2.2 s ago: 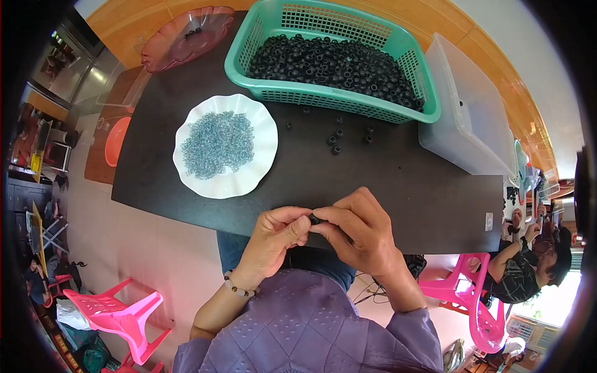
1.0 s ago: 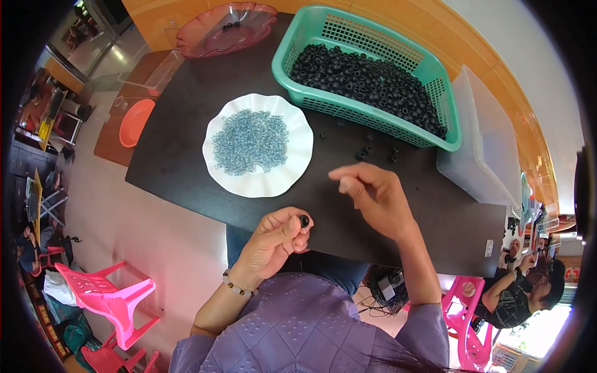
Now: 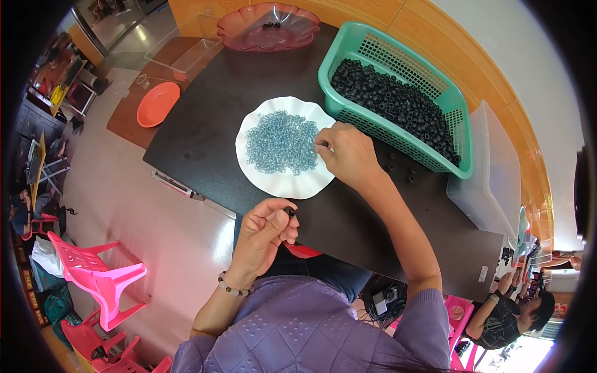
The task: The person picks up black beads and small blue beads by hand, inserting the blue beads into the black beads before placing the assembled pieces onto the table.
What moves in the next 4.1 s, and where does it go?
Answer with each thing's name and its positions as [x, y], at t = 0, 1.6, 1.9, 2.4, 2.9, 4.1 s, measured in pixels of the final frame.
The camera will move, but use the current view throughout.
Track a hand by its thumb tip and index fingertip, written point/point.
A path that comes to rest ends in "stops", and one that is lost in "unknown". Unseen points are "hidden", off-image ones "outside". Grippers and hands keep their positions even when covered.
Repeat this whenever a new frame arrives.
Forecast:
large black bead: [289, 213] [330, 221] [333, 223] [341, 218] [345, 221] [343, 234]
small black bead insert: hidden hidden hidden [403, 212] [403, 219] [387, 235]
tiny blue bead: [314, 145] [336, 220] [334, 223] [341, 217] [345, 220] [343, 233]
left hand: [283, 215]/[293, 206] [324, 225]/[331, 211] [325, 226]/[335, 213] [334, 218]/[343, 215] [339, 219]/[348, 217] [336, 231]/[346, 231]
right hand: [324, 148]/[323, 144] [352, 226]/[344, 216] [352, 227]/[347, 212] [415, 201]/[396, 202] [415, 214]/[399, 212] [397, 231]/[387, 228]

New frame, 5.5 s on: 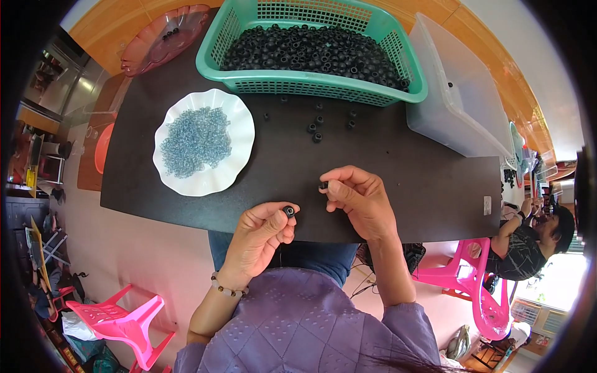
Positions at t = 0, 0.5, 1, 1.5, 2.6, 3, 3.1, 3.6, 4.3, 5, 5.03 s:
large black bead: [289, 212] [295, 220] [296, 224] [297, 225] [297, 228] stops
small black bead insert: [324, 186] [310, 219] [304, 223] [304, 225] [304, 227] stops
left hand: [280, 212]/[294, 208] [284, 222]/[297, 213] [288, 227]/[298, 218] [292, 230]/[301, 220] stops
right hand: [333, 183]/[325, 177] [315, 220]/[313, 209] [308, 226]/[306, 214] [309, 227]/[308, 216] [311, 232]/[311, 219] [309, 237]/[312, 223] [309, 237]/[312, 223] [311, 236]/[311, 224] [313, 231]/[311, 222] stops

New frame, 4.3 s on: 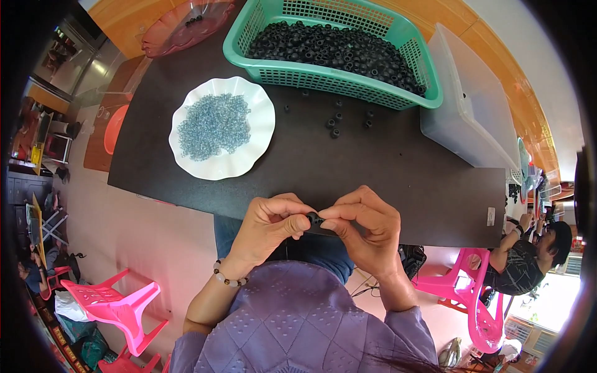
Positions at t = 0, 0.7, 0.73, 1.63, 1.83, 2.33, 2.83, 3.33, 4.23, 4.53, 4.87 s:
large black bead: [312, 219] [314, 220] [314, 220] [315, 223] [317, 217] [316, 214] [316, 217] [319, 227] [326, 228] [322, 213] [322, 204]
small black bead insert: [318, 221] [320, 222] [319, 222] [317, 223] [317, 216] [316, 214] [316, 217] [320, 228] [326, 228] [323, 213] [323, 204]
left hand: [308, 221]/[315, 214] [310, 221]/[317, 215] [310, 221]/[317, 215] [310, 223]/[320, 217] [306, 216]/[323, 216] [307, 214]/[322, 213] [307, 213]/[317, 228] [312, 226]/[317, 229] [317, 231]/[324, 224] [316, 215]/[326, 207] [316, 206]/[326, 202]
right hand: [327, 222]/[326, 213] [329, 223]/[328, 214] [329, 223]/[328, 214] [320, 241]/[309, 208] [323, 232]/[311, 205] [319, 231]/[310, 199] [319, 232]/[303, 207] [323, 239]/[307, 218] [328, 241]/[313, 219] [330, 243]/[324, 179] [322, 236]/[321, 178]

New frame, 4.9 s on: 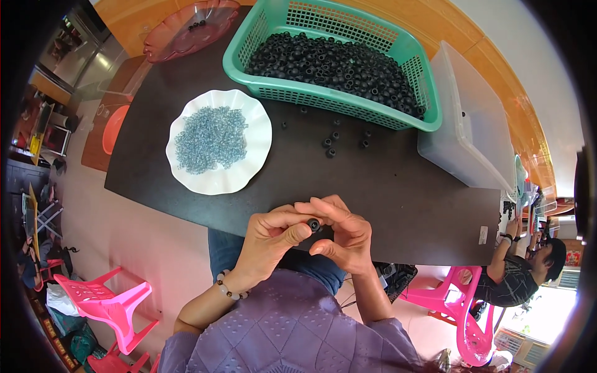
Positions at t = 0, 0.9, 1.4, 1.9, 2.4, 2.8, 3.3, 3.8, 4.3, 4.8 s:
large black bead: [313, 225] [351, 198] [517, 136] hidden hidden hidden hidden hidden hidden hidden
small black bead insert: [314, 225] [351, 198] [517, 136] hidden hidden hidden hidden hidden hidden hidden
large black bead: [335, 136] [335, 136] [335, 136] [335, 136] [335, 136] [335, 136] [342, 161] [333, 212] [320, 226] [298, 217]
left hand: [308, 227]/[318, 222] [309, 214]/[298, 223] [304, 211]/[295, 223] [305, 212]/[297, 223] [306, 215]/[297, 226] [310, 217]/[296, 225] [303, 211]/[305, 210] [305, 223]/[309, 203] [299, 222]/[312, 214] [286, 215]/[301, 207]
right hand: [312, 256]/[314, 199] [342, 209]/[348, 185] [512, 134]/[513, 125] [480, 120]/[484, 118] [372, 154]/[372, 145] [341, 145]/[336, 130] [344, 173]/[342, 158] [342, 213]/[327, 196] [319, 237]/[325, 215] [311, 230]/[302, 208]

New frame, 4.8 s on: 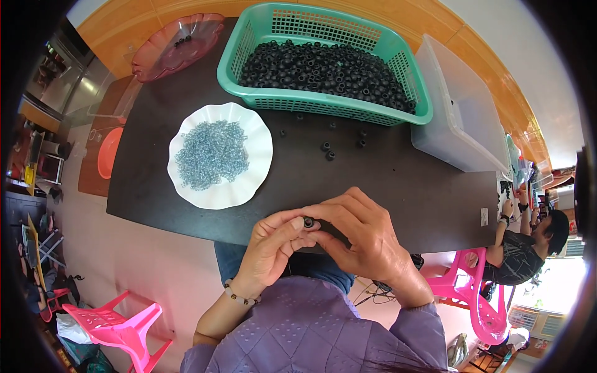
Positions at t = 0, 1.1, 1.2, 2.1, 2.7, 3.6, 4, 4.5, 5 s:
large black bead: [308, 222] [298, 236] [294, 238] [277, 227] [252, 207] [254, 209] [262, 214] [254, 216] [283, 226]
tiny blue bead: hidden hidden hidden hidden hidden hidden [251, 154] [255, 173] [284, 226]
left hand: [295, 221]/[309, 212] [286, 227]/[306, 217] [284, 234]/[303, 224] [277, 235]/[281, 221] [250, 212]/[262, 204] [248, 213]/[261, 207] [259, 219]/[268, 207] [249, 220]/[263, 211] [278, 229]/[288, 220]
right hand: [322, 233]/[312, 213] [306, 241]/[302, 225] [303, 245]/[298, 229] [254, 136]/[255, 135] [249, 149]/[254, 148] [260, 145]/[256, 135] [264, 153]/[261, 148] [264, 174]/[265, 171] [300, 224]/[296, 220]

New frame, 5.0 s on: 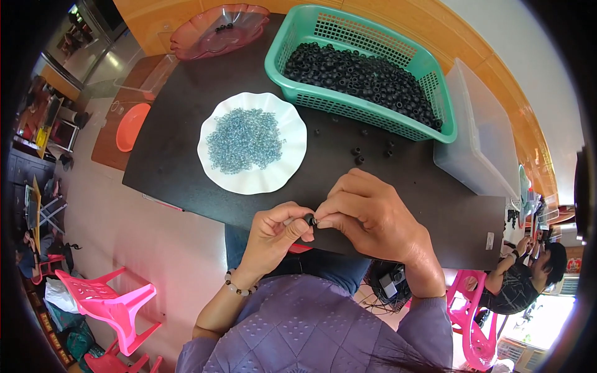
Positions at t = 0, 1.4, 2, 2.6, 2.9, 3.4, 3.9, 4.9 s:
large black bead: [310, 220] [315, 209] [298, 206] [303, 207] [302, 206] [303, 203] [304, 202] [309, 201]
handful of black beads: hidden hidden hidden [349, 69] [349, 71] [366, 66] [348, 166] [356, 169]
left hand: [306, 222]/[315, 215] [314, 210]/[315, 206] [297, 209]/[302, 205] [298, 210]/[307, 207] [295, 210]/[307, 203] [298, 205]/[308, 201] [301, 203]/[306, 202] [316, 198]/[321, 200]
right hand: [330, 219]/[328, 214] [408, 95]/[407, 91] [375, 69]/[371, 65] [351, 78]/[345, 67] [348, 81]/[349, 75] [360, 60]/[357, 60] [349, 171]/[345, 163] [369, 185]/[369, 165]

